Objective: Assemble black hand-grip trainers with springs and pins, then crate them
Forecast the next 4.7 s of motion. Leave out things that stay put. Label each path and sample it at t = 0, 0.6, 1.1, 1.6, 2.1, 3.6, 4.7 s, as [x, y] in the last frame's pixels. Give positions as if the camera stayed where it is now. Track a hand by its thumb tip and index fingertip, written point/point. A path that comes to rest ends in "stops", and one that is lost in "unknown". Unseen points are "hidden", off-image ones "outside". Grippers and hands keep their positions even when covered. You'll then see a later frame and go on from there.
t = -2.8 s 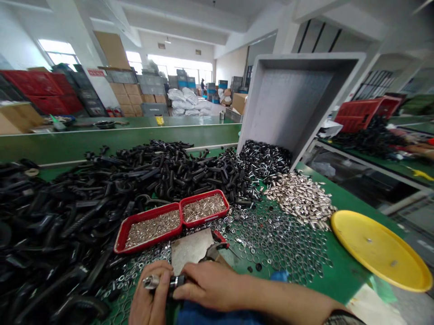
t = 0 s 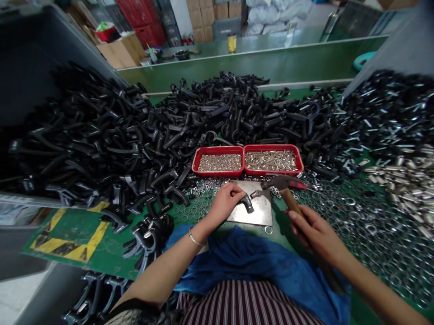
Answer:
wooden-handled claw hammer: [300, 219] [287, 214] [280, 210] [293, 224] stops
black grip trainer body with spring: [244, 201] [244, 204] [245, 204] [271, 214] [260, 223] [255, 218] [247, 212]
black hooked grip handle: hidden hidden hidden hidden [196, 130] [249, 204] [237, 207]
left hand: [243, 195]/[241, 196] [251, 205]/[246, 192] [252, 211]/[237, 189] [199, 170]/[199, 162] [200, 130]/[199, 130] [247, 208]/[248, 207] [253, 157]/[252, 159]
right hand: [290, 214]/[292, 221] [284, 217]/[281, 214] [279, 207]/[279, 206] [273, 222]/[270, 210] [270, 217]/[264, 210] [256, 213]/[259, 222] [262, 161]/[266, 162]

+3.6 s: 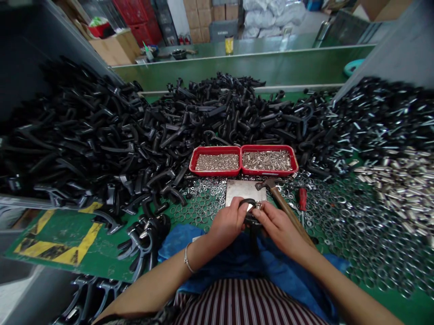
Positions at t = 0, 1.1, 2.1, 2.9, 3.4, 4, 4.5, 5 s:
wooden-handled claw hammer: [290, 215] [290, 215] [290, 215] [286, 220] [287, 206] [276, 241] stops
red-handled screwdriver: [302, 203] [302, 203] [302, 203] [302, 203] [302, 203] [302, 203] [308, 190] [245, 189]
black grip trainer body with spring: [252, 217] [245, 210] [245, 210] [246, 209] [248, 210] [243, 205] stops
black hooked grip handle: [247, 203] [234, 206] [234, 206] [243, 195] [244, 195] [236, 194] [243, 194] [240, 194]
left hand: [245, 206]/[246, 205] [251, 156]/[250, 158] [252, 158]/[252, 160] [245, 200]/[243, 203] [249, 210]/[247, 208] [242, 205]/[236, 181] [239, 209]/[238, 197] [238, 210]/[235, 197]
right hand: [254, 211]/[257, 220] [259, 161]/[263, 161] [256, 192]/[259, 191] [268, 194]/[271, 191] [279, 202]/[278, 190] [288, 206]/[286, 200] [304, 192]/[314, 194] [250, 187]/[252, 188]

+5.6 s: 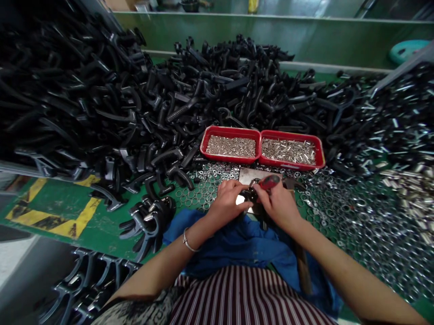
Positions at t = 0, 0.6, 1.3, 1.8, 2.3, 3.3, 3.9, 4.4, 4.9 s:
red-handled screwdriver: [269, 183] [281, 179] [260, 179] [334, 176] [332, 184] [328, 193] stops
black hooked grip handle: [254, 185] [253, 185] [255, 186] [257, 187] [249, 203] stops
left hand: [251, 204]/[249, 189] [252, 205]/[248, 188] [252, 204]/[247, 189] [255, 206]/[251, 188] [246, 197]/[250, 189] [221, 143]/[222, 144] [221, 142]/[224, 143] [252, 190]/[252, 191] [257, 193]/[253, 194]
right hand: [255, 185]/[262, 185] [271, 178]/[272, 179] [253, 182]/[258, 182] [319, 178]/[314, 182] [316, 186]/[311, 183] [260, 155]/[258, 155] [261, 197]/[261, 198] stops

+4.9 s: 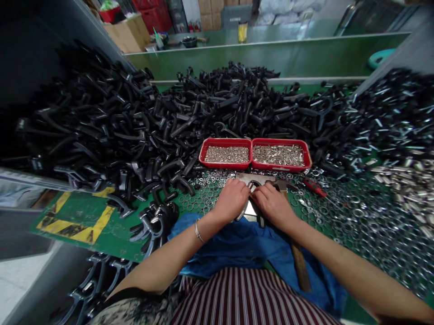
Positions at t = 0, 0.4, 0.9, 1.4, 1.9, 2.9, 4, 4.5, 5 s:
wooden-handled claw hammer: [296, 247] [291, 234] [299, 222] [284, 212] [289, 211] [302, 219] [286, 194] [293, 208] [303, 229]
black grip trainer body with spring: [252, 197] [257, 199] [250, 199] [250, 199] [250, 199] [254, 199] [252, 198] [247, 214] [141, 229]
black hooked grip handle: [244, 206] [257, 186] [242, 204] [242, 204] [242, 204] [244, 205] [245, 200] hidden hidden
left hand: [249, 194]/[247, 195] [252, 197]/[250, 197] [236, 168]/[241, 167] [215, 149]/[217, 147] [234, 169]/[238, 168] [253, 184]/[253, 184] [252, 211]/[242, 203] [240, 216]/[235, 214] [124, 248]/[122, 241]
right hand: [253, 197]/[255, 199] [279, 209]/[278, 200] [288, 211]/[291, 203] [279, 213]/[282, 217] [281, 211]/[288, 221] [294, 211]/[290, 218] [278, 191]/[283, 199] unknown

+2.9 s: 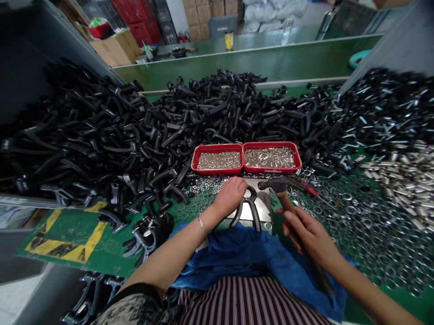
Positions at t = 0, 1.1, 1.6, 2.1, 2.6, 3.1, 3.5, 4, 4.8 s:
wooden-handled claw hammer: [296, 221] [281, 195] [294, 213] [314, 240] stops
black grip trainer body with spring: [248, 203] [246, 203] [242, 220] [134, 244] [139, 240] [131, 276] [140, 280] [150, 279] outside
stack of assembled grip trainers: [148, 237] [148, 237] [148, 237] [148, 237] [146, 238] [133, 255] [143, 255] [154, 253] outside
left hand: [246, 189]/[247, 188] [246, 216]/[236, 209] [234, 223]/[229, 220] [115, 266]/[113, 259] [138, 250]/[136, 249] [145, 277]/[145, 258] [159, 277]/[150, 254] [161, 283]/[171, 266] outside
right hand: [286, 214]/[284, 221] [270, 195]/[276, 202] unknown

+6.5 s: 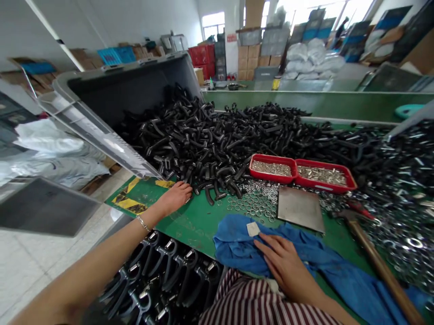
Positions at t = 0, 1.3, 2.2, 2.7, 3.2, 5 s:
black grip handle: hidden [261, 189] hidden hidden [295, 201] hidden
metal spring with adjusting bolt: hidden hidden hidden hidden outside [322, 201]
left hand: [190, 198]/[192, 199] [285, 189]/[279, 186] unknown
right hand: [267, 258]/[254, 245] [328, 223]/[313, 212] [425, 208]/outside [425, 213]/outside outside/[427, 199] [320, 202]/[322, 201]

